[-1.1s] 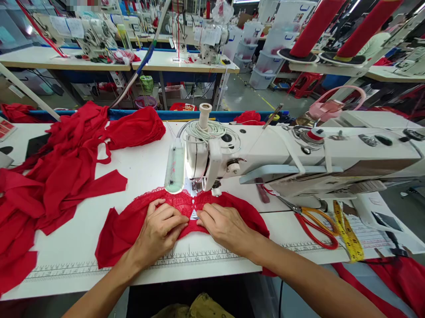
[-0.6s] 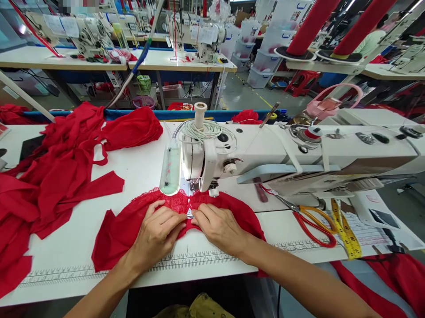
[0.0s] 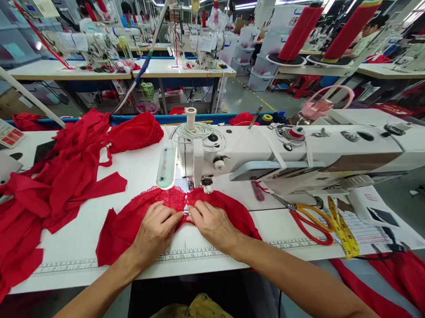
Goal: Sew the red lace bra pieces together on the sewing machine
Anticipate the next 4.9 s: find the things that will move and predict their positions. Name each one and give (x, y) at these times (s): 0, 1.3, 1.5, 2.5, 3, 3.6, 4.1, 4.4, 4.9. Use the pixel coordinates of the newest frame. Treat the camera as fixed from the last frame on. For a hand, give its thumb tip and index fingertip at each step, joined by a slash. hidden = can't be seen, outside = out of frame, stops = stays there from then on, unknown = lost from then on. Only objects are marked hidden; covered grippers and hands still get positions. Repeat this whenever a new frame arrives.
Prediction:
red lace bra: (183, 219) (186, 212) (187, 214) (182, 218) (195, 237) (190, 234) (196, 232) (200, 233) (203, 241)
pink thread snips: hidden (204, 216) (233, 196) (242, 187) stops
left hand: (176, 217)/(184, 215) (181, 212)/(184, 214) (183, 216)/(186, 212) (149, 203)/(139, 193) (191, 286)/(197, 274) (172, 218)/(180, 220) (164, 221)/(182, 214) (166, 221)/(182, 214) (172, 220)/(181, 216)
right hand: (190, 212)/(193, 211) (197, 213)/(196, 196) (221, 194)/(228, 185) (199, 216)/(186, 211) (199, 222)/(197, 224) (201, 220)/(193, 220) (204, 208)/(199, 198) (216, 201)/(204, 194) (184, 204)/(179, 206)

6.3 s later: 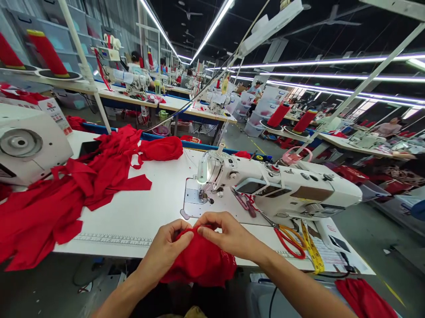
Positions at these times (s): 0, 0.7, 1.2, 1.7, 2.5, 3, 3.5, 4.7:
red lace bra: (199, 258) (168, 263) (182, 258) (189, 254) (149, 223) (164, 229) (172, 225) (163, 197)
left hand: (197, 230)/(193, 238) (159, 240)/(167, 240) (186, 227)/(182, 235) (193, 224)/(189, 233) (178, 191)/(171, 194) (192, 208)/(195, 208) (191, 198)/(190, 201) (194, 206)/(198, 208)
right hand: (199, 229)/(193, 233) (178, 238)/(171, 238) (195, 227)/(187, 225) (202, 226)/(197, 228) (180, 200)/(181, 199) (201, 214)/(201, 215) (200, 215)/(198, 214) (202, 210)/(199, 207)

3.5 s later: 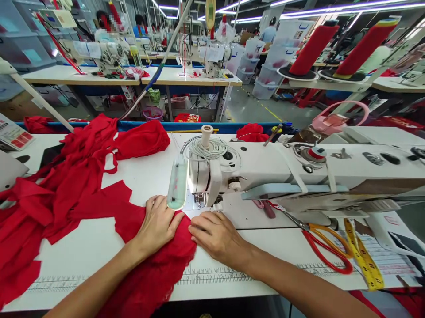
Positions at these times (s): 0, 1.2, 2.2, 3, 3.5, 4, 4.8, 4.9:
red lace bra: (153, 256) (136, 218) (143, 209) stops
left hand: (179, 209)/(181, 210) (184, 221)/(190, 221) (188, 208)/(189, 211) (187, 213)/(195, 208) (188, 212)/(196, 208) (187, 212)/(198, 205) (184, 211)/(195, 207) (184, 210)/(195, 207)
right hand: (193, 233)/(191, 231) (194, 227)/(191, 221) (201, 213)/(196, 206) (211, 209)/(208, 215) (207, 212)/(197, 209) (208, 217)/(195, 207) (261, 202)/(260, 207) (264, 203)/(259, 206)

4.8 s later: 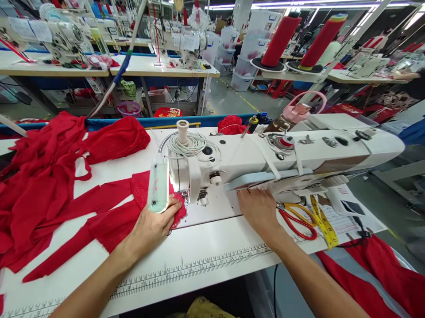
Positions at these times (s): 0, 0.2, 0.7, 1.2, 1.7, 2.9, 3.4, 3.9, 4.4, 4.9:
right hand: (243, 191)/(242, 196) (246, 191)/(242, 195) (245, 189)/(247, 197) (245, 202)/(239, 194) (208, 214)/(199, 208) (205, 216)/(195, 208) (207, 218)/(195, 210) (209, 213)/(196, 205) (210, 217)/(201, 220) (203, 218)/(200, 225)

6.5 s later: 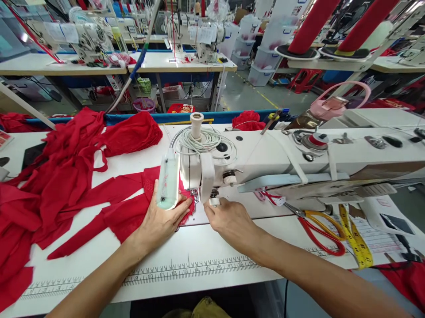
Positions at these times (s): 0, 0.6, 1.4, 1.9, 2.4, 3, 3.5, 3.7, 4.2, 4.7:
red lace bra: (131, 210) (133, 210) (133, 208) (129, 198) (120, 201) (123, 236) (189, 259) (195, 254) (198, 257) (198, 246)
pink-handled awl: hidden (199, 219) (199, 219) (200, 217) (209, 205) (234, 194) stops
left hand: (183, 208)/(194, 201) (181, 209)/(193, 200) (176, 209)/(187, 200) (178, 203)/(183, 200) (169, 200)/(178, 197) (138, 212)/(150, 208) (145, 223)/(145, 214) (164, 240)/(174, 226) (189, 250)/(194, 232) (194, 248)/(190, 216)
right hand: (224, 212)/(214, 215) (207, 210)/(198, 211) (209, 212)/(213, 222) (208, 211)/(212, 222) (211, 203)/(214, 202) (144, 239)/(152, 228) (234, 235)/(228, 225) (214, 254)/(198, 245) (209, 248)/(199, 237) (204, 257)/(199, 221)

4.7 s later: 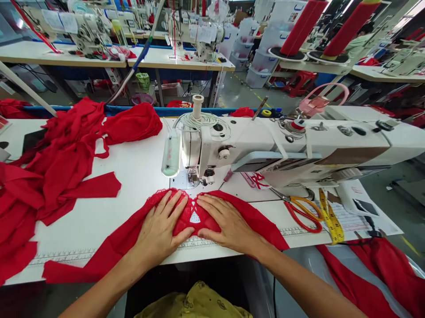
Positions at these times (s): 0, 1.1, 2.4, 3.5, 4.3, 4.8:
pink-handled awl: (228, 177) (225, 181) (205, 216) stops
left hand: (190, 226)/(187, 197) (185, 226)/(183, 198) (183, 227)/(183, 197) stops
right hand: (199, 232)/(196, 201) (242, 186)/(223, 180) (207, 241)/(194, 207) stops

